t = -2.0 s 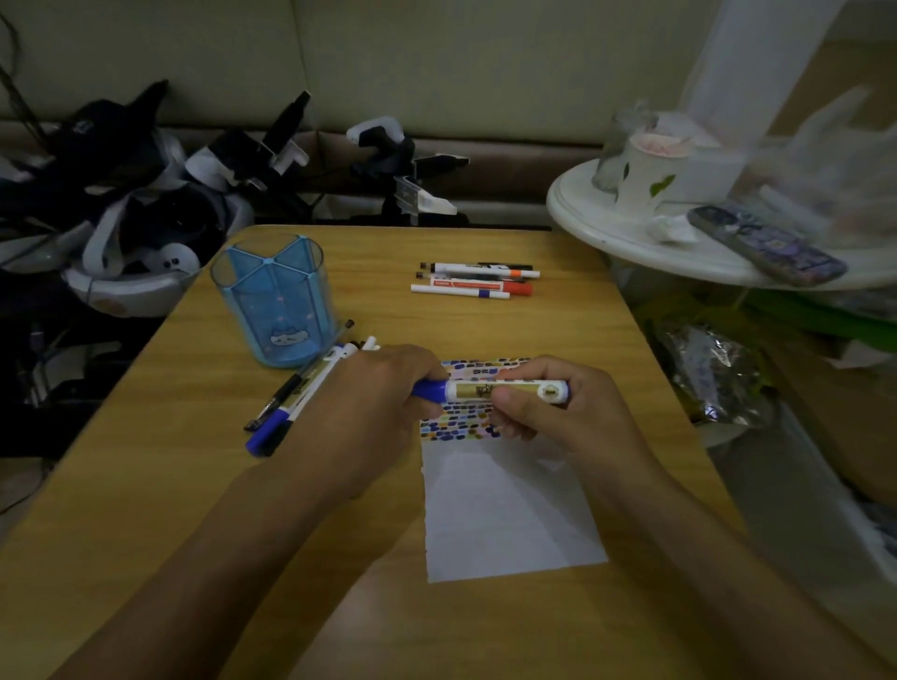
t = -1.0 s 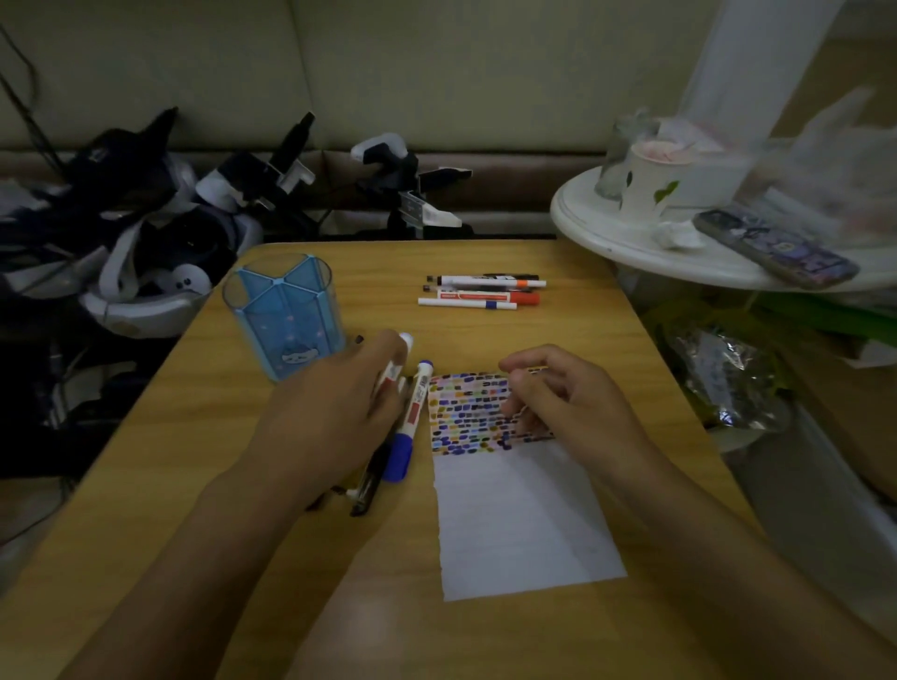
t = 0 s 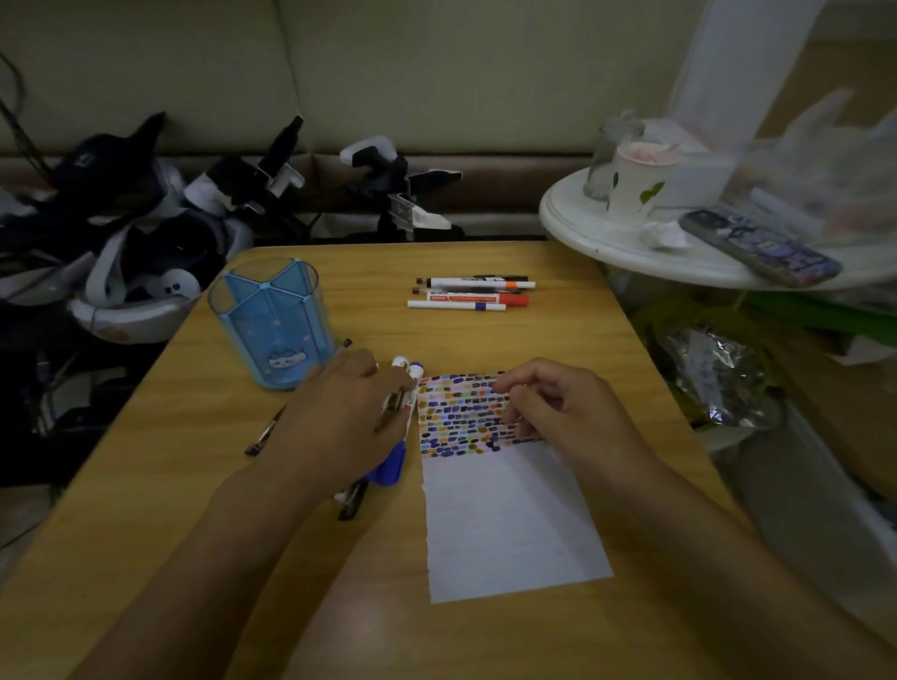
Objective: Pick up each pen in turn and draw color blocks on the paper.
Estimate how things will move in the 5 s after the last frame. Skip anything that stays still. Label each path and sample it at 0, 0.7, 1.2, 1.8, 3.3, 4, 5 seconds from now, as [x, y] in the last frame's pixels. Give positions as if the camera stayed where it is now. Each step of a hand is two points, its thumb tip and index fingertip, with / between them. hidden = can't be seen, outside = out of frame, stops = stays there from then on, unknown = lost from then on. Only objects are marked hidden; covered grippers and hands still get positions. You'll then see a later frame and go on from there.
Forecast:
white marker with blue cap and gold label: [388, 409] [394, 373] stops
thin white pen with purple band: [457, 304] [457, 304] [451, 332] [484, 321] [550, 419] [599, 402] [579, 416]
left hand: [410, 402]/[418, 373] [446, 328]/[452, 299] [432, 325]/[436, 297] [468, 340]/[469, 329] [482, 438]/[476, 442] [430, 389]/[461, 388] [500, 480]/[480, 403]
right hand: [514, 387]/[494, 386] [529, 390]/[508, 384] [565, 387]/[542, 382] [537, 382]/[526, 329] [508, 418]/[491, 435] [548, 417]/[536, 407] [526, 432]/[523, 434]

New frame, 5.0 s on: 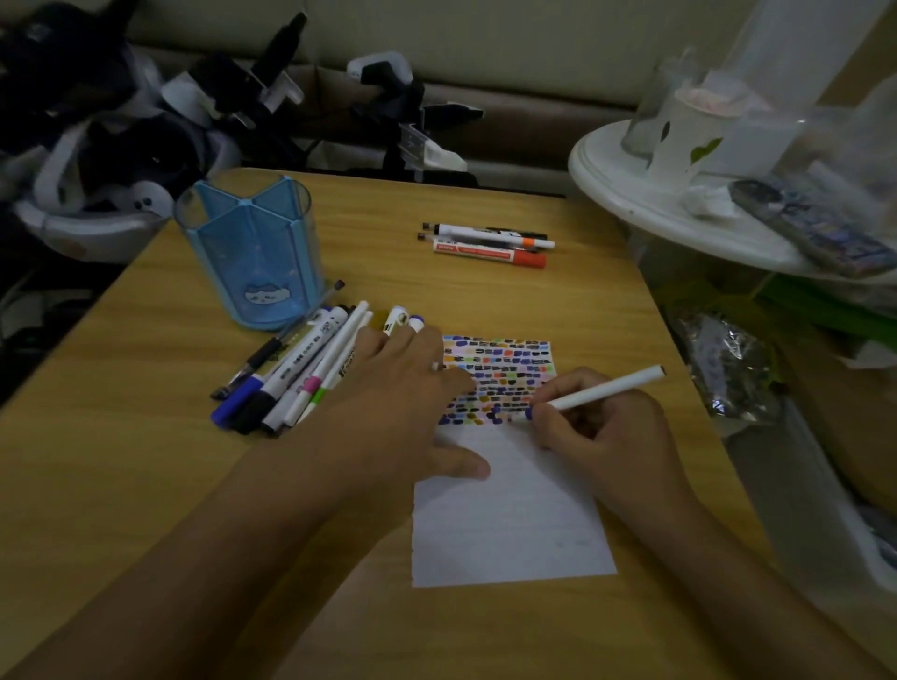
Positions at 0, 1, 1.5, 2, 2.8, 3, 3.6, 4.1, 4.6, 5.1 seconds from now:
thin white pen with purple band: [589, 394] [586, 395] [586, 395] [587, 396] [586, 395] [583, 398] [590, 394] [640, 383] [616, 377] [582, 374]
left hand: [502, 456]/[485, 368] [502, 455]/[483, 369] [502, 456]/[486, 370] [501, 456]/[485, 370] [502, 455]/[484, 371] [499, 454]/[485, 370] [498, 456]/[483, 374] [477, 395]/[499, 365] [424, 360]/[456, 344] [471, 376]/[477, 361]
right hand: [535, 406]/[532, 408] [533, 408]/[531, 409] [533, 406]/[532, 408] [533, 407]/[531, 410] [532, 409]/[529, 410] [529, 408]/[528, 412] [533, 401]/[530, 402] [581, 373]/[576, 373] [565, 374]/[565, 375] [551, 366]/[542, 372]

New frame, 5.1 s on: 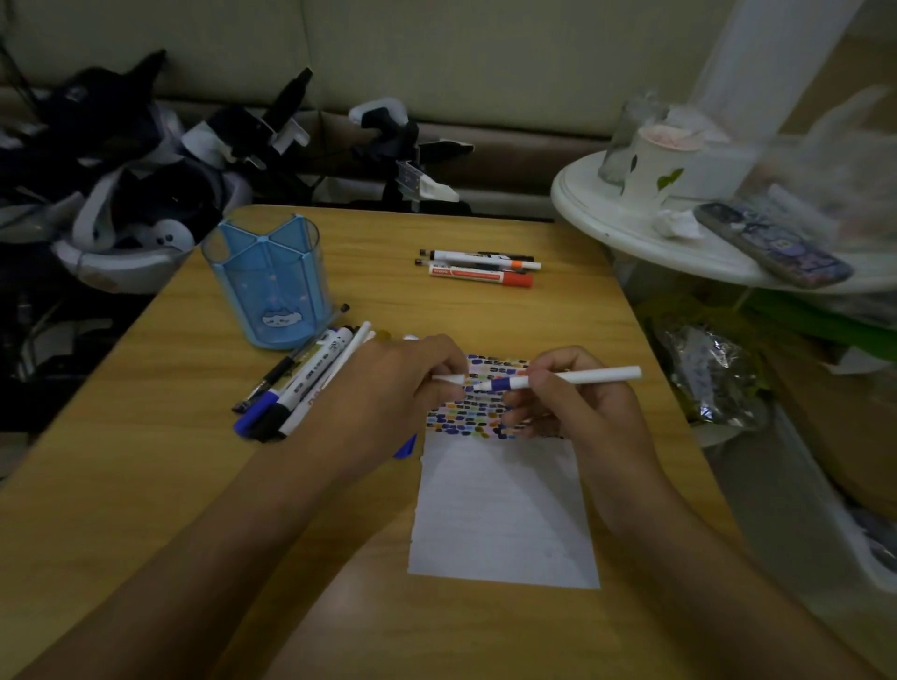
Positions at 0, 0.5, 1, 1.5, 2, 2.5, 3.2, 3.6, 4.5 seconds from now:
thin white pen with purple band: [558, 379] [537, 373] [516, 370] [493, 366] [347, 342] [337, 357] hidden hidden hidden
red and white marker: [479, 276] [479, 276] [479, 276] [479, 276] [479, 276] [479, 276] [479, 276] [479, 276] [473, 300]
left hand: [462, 384]/[468, 371] [467, 387]/[475, 372] [452, 379]/[467, 361] [446, 378]/[460, 365] [358, 355]/[376, 321] [344, 380]/[333, 373] [442, 322]/[441, 270] [483, 286]/[481, 236] [477, 300]/[487, 284]
right hand: [531, 373]/[523, 379] [518, 369]/[513, 373] [499, 370]/[491, 371] [477, 366]/[467, 376] [488, 350]/[461, 363] [486, 351]/[460, 365] [516, 361]/[501, 362] [537, 434]/[533, 356] [545, 419]/[523, 361]

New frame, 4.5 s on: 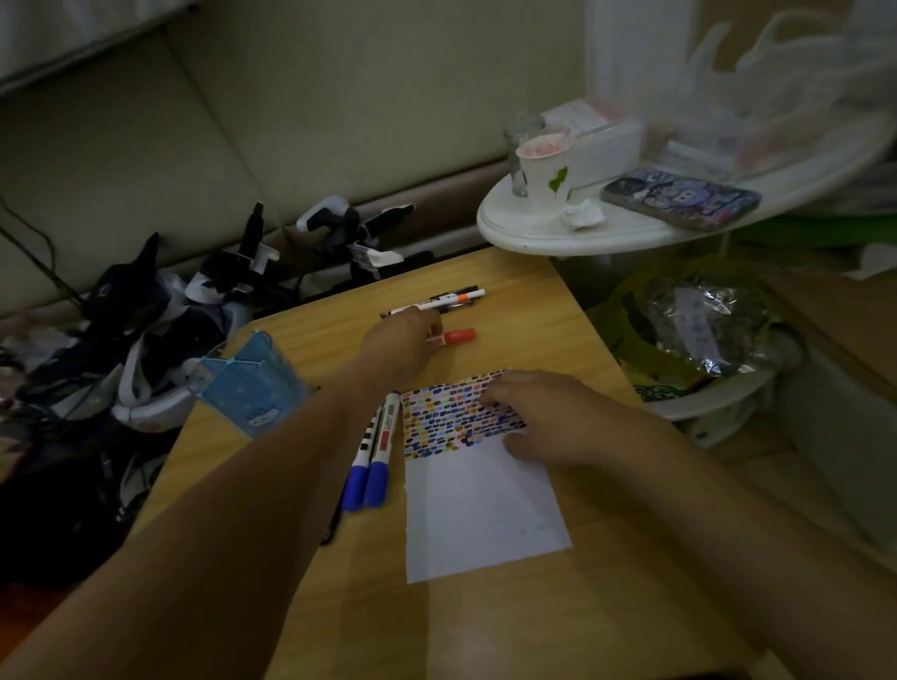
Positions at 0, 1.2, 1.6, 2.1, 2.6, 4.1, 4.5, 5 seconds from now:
red and white marker: [437, 341] [448, 392] [450, 408] [455, 414] [464, 414] [545, 388] stops
left hand: [431, 343]/[438, 326] [416, 409]/[420, 413] [408, 417]/[415, 428] [418, 421]/[423, 442] [421, 425]/[424, 436] [440, 483]/[426, 415] [440, 480]/[431, 405] [440, 485]/[431, 408]
right hand: [497, 435]/[469, 387] [420, 394]/[426, 397] [412, 398]/[419, 443] [405, 403]/[417, 445] [426, 403]/[424, 447] [492, 414]/[488, 418] [490, 420]/[487, 422] [489, 422]/[484, 425]

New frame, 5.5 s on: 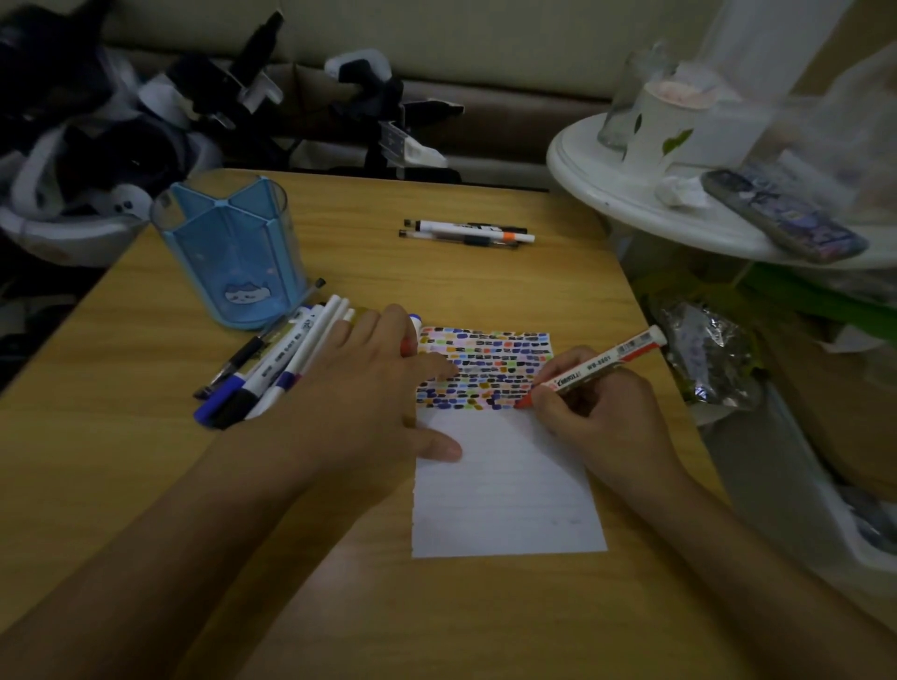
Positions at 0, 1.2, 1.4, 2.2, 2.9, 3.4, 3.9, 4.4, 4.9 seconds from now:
red and white marker: [591, 367] [588, 370] [590, 369] [589, 369] [591, 367] [602, 364] [578, 369] [548, 365] [548, 356]
left hand: [470, 443]/[467, 352] [470, 443]/[467, 354] [469, 445]/[465, 354] [471, 441]/[466, 352] [471, 442]/[466, 353] [471, 444]/[466, 349] [390, 385]/[434, 313] [404, 350]/[444, 331] [429, 364]/[450, 333]
right hand: [533, 387]/[534, 390] [531, 390]/[534, 392] [534, 391]/[535, 394] [531, 392]/[535, 395] [532, 395]/[537, 395] [543, 370]/[541, 358] [531, 368]/[536, 359] [523, 364]/[526, 363] [551, 344]/[546, 349]

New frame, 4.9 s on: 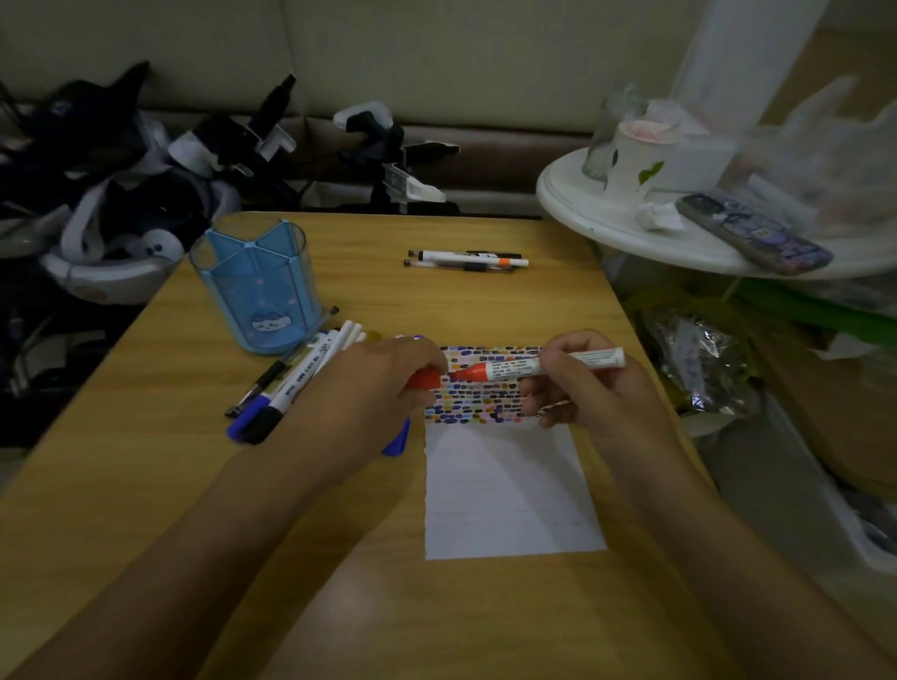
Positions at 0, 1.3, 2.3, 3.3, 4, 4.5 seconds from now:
red and white marker: [538, 366] [477, 390] [369, 345] [356, 353] hidden hidden
clear gel pen with black grip: [458, 265] [458, 265] [458, 265] [458, 265] [458, 265] [462, 283]
left hand: [434, 378]/[452, 350] [457, 388]/[467, 381] [374, 357]/[395, 310] [380, 353]/[380, 319] [431, 285]/[424, 256] [431, 287]/[430, 271]
right hand: [541, 356]/[536, 360] [487, 391]/[488, 381] [482, 370]/[486, 344] [491, 395]/[475, 388] [504, 391]/[487, 380] [504, 389]/[488, 382]

